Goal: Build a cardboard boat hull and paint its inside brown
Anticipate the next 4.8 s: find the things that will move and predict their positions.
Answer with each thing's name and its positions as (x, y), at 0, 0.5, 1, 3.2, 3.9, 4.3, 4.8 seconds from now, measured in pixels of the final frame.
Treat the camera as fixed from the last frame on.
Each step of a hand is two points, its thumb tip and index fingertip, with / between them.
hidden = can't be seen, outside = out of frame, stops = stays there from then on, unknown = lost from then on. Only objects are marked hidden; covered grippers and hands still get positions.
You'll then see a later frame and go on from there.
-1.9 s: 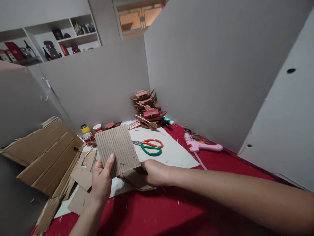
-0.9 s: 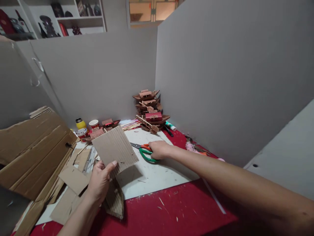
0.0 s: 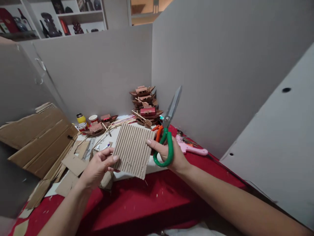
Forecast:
corrugated cardboard piece: (133, 150) (91, 140) (112, 159) (104, 147) (108, 139) (108, 142) (117, 147)
green and orange scissors: (165, 131) (144, 144) (146, 150) (146, 150) (149, 150) (163, 168) (160, 174)
left hand: (120, 157)/(123, 153) (88, 154)/(88, 146) (102, 171)/(106, 161) (109, 148)/(103, 140) (110, 141)/(107, 142) (109, 145)/(103, 138) (117, 148)/(112, 137)
right hand: (146, 141)/(146, 138) (144, 149)/(144, 147) (137, 145)/(136, 147) (138, 158)/(135, 152) (151, 157)/(148, 155) (164, 191)/(160, 178) (158, 195)/(160, 181)

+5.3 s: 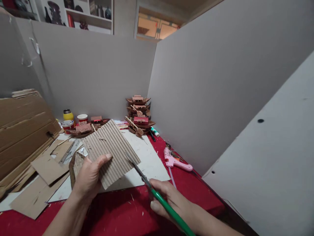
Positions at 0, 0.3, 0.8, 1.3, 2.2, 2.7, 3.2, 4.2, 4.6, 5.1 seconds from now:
corrugated cardboard piece: (110, 152) (111, 152) (116, 156) (116, 158) (120, 163) (119, 164) (122, 171) (133, 182) (143, 155) (136, 155)
green and orange scissors: (152, 189) (150, 190) (151, 185) (152, 185) (150, 178) (150, 179) (149, 170) (163, 154) (185, 152) (176, 164)
narrow cardboard strip: hidden hidden hidden hidden hidden hidden (141, 152) hidden hidden (154, 160)
left hand: (112, 153)/(106, 140) (113, 152)/(106, 140) (119, 155)/(112, 142) (119, 158)/(113, 144) (127, 163)/(118, 148) (126, 164)/(117, 149) (128, 165)/(121, 152) (138, 180)/(136, 172) (124, 161)/(123, 160) (132, 162)/(124, 163)
right hand: (149, 204)/(155, 202) (147, 203)/(152, 205) (147, 194)/(153, 199) (146, 193)/(153, 200) (142, 186)/(142, 184) (137, 185)/(139, 187) (139, 177)/(144, 179) (149, 157)/(150, 169) (160, 148)/(157, 155) (149, 161)/(146, 169)

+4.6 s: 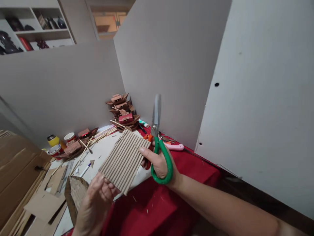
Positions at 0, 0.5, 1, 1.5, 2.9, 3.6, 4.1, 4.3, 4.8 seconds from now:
corrugated cardboard piece: (125, 161) (117, 164) (101, 173) (102, 175) (108, 176) (124, 192) (125, 190) (126, 189) (129, 197)
green and orange scissors: (158, 144) (150, 160) (146, 169) (151, 186) (152, 188) (161, 184) (162, 187) (162, 187) (166, 187)
left hand: (107, 175)/(108, 173) (114, 174)/(109, 176) (103, 173)/(93, 162) (101, 173)/(91, 161) (119, 175)/(109, 162) (136, 197)/(124, 175) (132, 182)/(127, 179) (131, 184)/(127, 178) (135, 188)/(129, 182)
right hand: (138, 148)/(140, 154) (131, 165)/(132, 173) (136, 175)/(138, 183) (148, 202)/(147, 195) (148, 205)/(161, 203) (159, 202)/(158, 192) unknown

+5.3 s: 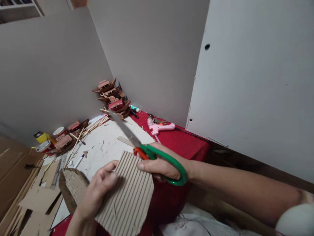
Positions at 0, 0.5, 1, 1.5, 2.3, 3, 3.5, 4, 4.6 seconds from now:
corrugated cardboard piece: (127, 195) (95, 160) (89, 162) (98, 164) (112, 166) (123, 181) (124, 185) (86, 157) (92, 165)
green and orange scissors: (145, 151) (135, 153) (147, 169) (147, 169) (159, 166) (155, 168) (157, 166) (131, 150) (141, 161)
left hand: (116, 171)/(123, 165) (103, 160)/(99, 148) (95, 161)/(81, 148) unknown
right hand: (135, 165)/(144, 164) (122, 165)/(131, 166) (143, 190)/(144, 177) (141, 185)/(148, 181) (157, 178)/(161, 177) (152, 184)/(158, 177) (153, 181)/(164, 178) (135, 154)/(137, 149) (105, 169)/(114, 167)

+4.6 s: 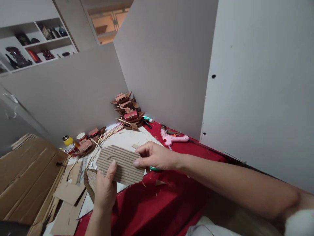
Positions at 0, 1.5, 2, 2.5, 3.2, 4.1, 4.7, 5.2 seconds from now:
corrugated cardboard piece: (121, 165) (129, 163) (140, 159) (139, 166) (136, 182) (121, 163) (114, 147) (110, 143)
left hand: (116, 161)/(115, 157) (127, 172)/(135, 158) unknown
right hand: (133, 168)/(138, 168) (145, 145)/(141, 162) (145, 160)/(143, 161) (144, 166)/(140, 166) (149, 182)/(147, 189) (130, 156)/(123, 151) (119, 143)/(114, 141) (117, 141)/(112, 139)

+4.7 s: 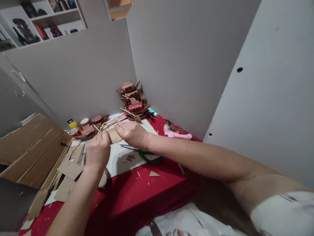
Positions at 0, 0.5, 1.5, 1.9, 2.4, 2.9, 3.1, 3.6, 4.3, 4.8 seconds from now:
corrugated cardboard piece: (114, 135) (111, 130) (111, 138) (122, 155) (133, 177) (135, 169) (134, 163) (133, 154) (137, 155) (145, 150)
left hand: (105, 139)/(107, 135) (103, 137)/(105, 130) (104, 140)/(105, 130) (111, 153)/(110, 155) (112, 162)/(122, 175) (115, 150)/(122, 167) (113, 145)/(117, 160) (111, 144)/(121, 153) (117, 143)/(125, 156) (121, 145)/(129, 159)
right hand: (119, 132)/(115, 129) (118, 130)/(114, 127) (119, 130)/(110, 130) (127, 129)/(124, 138) (128, 165)/(128, 169) (131, 150)/(124, 156) (136, 146)/(129, 149) (138, 148)/(127, 144) (139, 158)/(130, 147) (139, 154)/(138, 140)

